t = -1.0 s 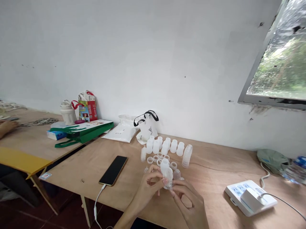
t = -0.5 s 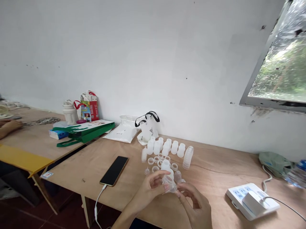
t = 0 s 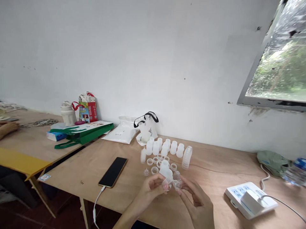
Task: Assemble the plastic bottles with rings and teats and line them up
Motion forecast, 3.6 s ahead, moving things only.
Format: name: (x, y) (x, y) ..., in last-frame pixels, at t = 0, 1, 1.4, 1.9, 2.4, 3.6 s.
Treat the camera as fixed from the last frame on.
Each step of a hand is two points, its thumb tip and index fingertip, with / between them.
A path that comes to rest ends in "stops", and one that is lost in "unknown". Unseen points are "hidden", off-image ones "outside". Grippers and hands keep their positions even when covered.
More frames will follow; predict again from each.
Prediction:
white plastic screw ring: (166, 185) (171, 186) (171, 188) (173, 189) (172, 184) (172, 186)
clear silicone teat: (177, 184) (176, 189) (169, 187) stops
left hand: (169, 184)/(168, 186) (172, 193)/(171, 179) (173, 196)/(173, 183) (176, 198)/(175, 183) (172, 188)/(176, 177) (174, 191)/(175, 181)
right hand: (179, 190)/(178, 179) (179, 191)/(176, 192) (177, 191)/(173, 191) (177, 192)/(173, 195) (175, 191)/(173, 183) (178, 191)/(173, 189)

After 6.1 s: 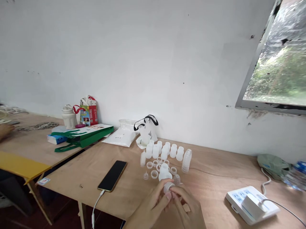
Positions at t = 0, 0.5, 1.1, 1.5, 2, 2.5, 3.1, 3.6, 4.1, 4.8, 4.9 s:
white plastic screw ring: (168, 188) (170, 191) (173, 195) (171, 197) (170, 196) (173, 193) (172, 199) (172, 200) (174, 199) (173, 201) (173, 198)
clear silicone teat: (168, 190) (170, 194) (173, 198) (171, 200) (170, 199) (173, 197) (171, 203) stops
left hand: (169, 193)/(172, 182) (170, 193)/(174, 193) (171, 198)/(179, 196) (172, 200)/(177, 188) (169, 189)/(174, 197) (172, 194)/(177, 192) (169, 195)/(170, 196) (173, 196)/(171, 201) (174, 200)/(172, 203) (173, 200)/(171, 205) (172, 198)/(170, 204)
right hand: (172, 194)/(168, 194) (172, 192)/(170, 187) (174, 195)/(174, 200) (171, 195)/(172, 197) (173, 194)/(170, 195) (176, 193)/(174, 196) (174, 196)/(168, 193) (173, 198)/(169, 196) (175, 199)/(170, 200) (175, 199)/(171, 196) (174, 198)/(170, 194)

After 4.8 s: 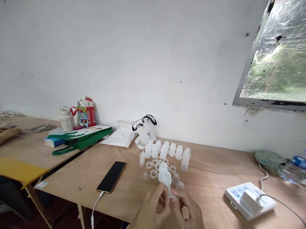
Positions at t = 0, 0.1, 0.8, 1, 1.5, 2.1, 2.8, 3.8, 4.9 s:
white plastic screw ring: (172, 200) (172, 197) (173, 194) (174, 195) (176, 192) (173, 194) (171, 195) (171, 189) (170, 181)
clear silicone teat: (172, 202) (171, 200) (172, 198) (173, 198) (176, 193) (173, 196) (171, 197) (171, 191) (172, 182)
left hand: (172, 199)/(170, 204) (171, 197)/(169, 202) (171, 201)/(169, 207) (170, 200)/(168, 205) (178, 201)/(177, 208) (173, 195)/(172, 205) (170, 196)/(165, 207) (169, 188)/(168, 198) (168, 185)/(161, 167)
right hand: (173, 198)/(169, 195) (173, 197)/(169, 193) (174, 195)/(170, 192) (173, 195)/(171, 195) (177, 189)/(173, 186) (173, 193)/(167, 186) (171, 194)/(165, 190) (173, 191)/(169, 182) (171, 183)/(170, 176)

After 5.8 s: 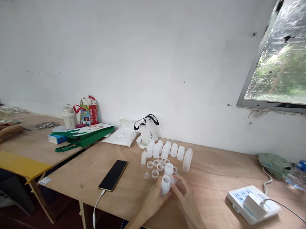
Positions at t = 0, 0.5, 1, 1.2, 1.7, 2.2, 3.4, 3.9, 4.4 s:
translucent white plastic bottle: (165, 185) (167, 188) (168, 195) (165, 188) (165, 193) hidden (158, 184) (162, 188) (165, 192)
white plastic screw ring: (173, 183) (177, 185) (179, 196) (176, 188) (176, 194) (173, 191) (168, 184) (172, 188) (173, 190)
clear silicone teat: (176, 183) (180, 184) (180, 185) (180, 186) (179, 189) (177, 191) (174, 183) (177, 188) (178, 190)

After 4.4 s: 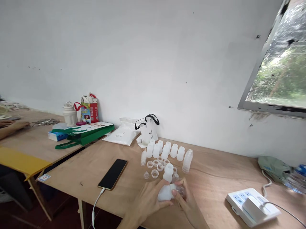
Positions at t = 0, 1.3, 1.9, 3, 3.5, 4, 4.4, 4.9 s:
translucent white plastic bottle: (165, 193) (186, 197) (206, 182) (214, 181) stops
white plastic screw ring: (174, 190) (190, 183) (209, 175) (217, 174) stops
clear silicone teat: (178, 190) (191, 178) (210, 171) (219, 170) stops
clear dome bottle cap: hidden (191, 178) (210, 172) (218, 171) stops
left hand: (172, 206)/(170, 187) (182, 225)/(183, 201) (186, 226)/(187, 208) (182, 219)/(185, 208) (180, 217)/(184, 206) (169, 200)/(174, 193) stops

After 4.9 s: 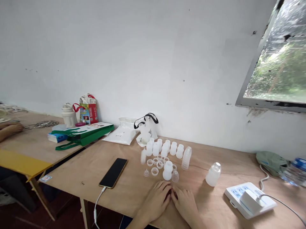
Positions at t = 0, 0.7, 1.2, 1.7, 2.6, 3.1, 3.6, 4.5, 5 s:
white plastic screw ring: (155, 171) (155, 171) (155, 171) (156, 171) (166, 182) (167, 182) (168, 180) (167, 185) hidden
clear silicone teat: (146, 173) hidden hidden hidden (165, 190) (166, 190) (169, 189) (170, 187) hidden
left hand: (169, 197)/(174, 190) (153, 180)/(154, 167) (154, 181)/(159, 169) (156, 181)/(159, 174) (166, 179)/(164, 187) (168, 180)/(165, 186) (169, 182)/(162, 185) (174, 189)/(173, 182) (171, 197)/(179, 190)
right hand: (174, 192)/(172, 194) (173, 190)/(172, 196) (172, 189)/(172, 196) (172, 190)/(172, 195) (166, 196)/(166, 191) (167, 191)/(166, 188) (171, 189)/(167, 188) (172, 187)/(169, 188) (172, 189)/(170, 184)

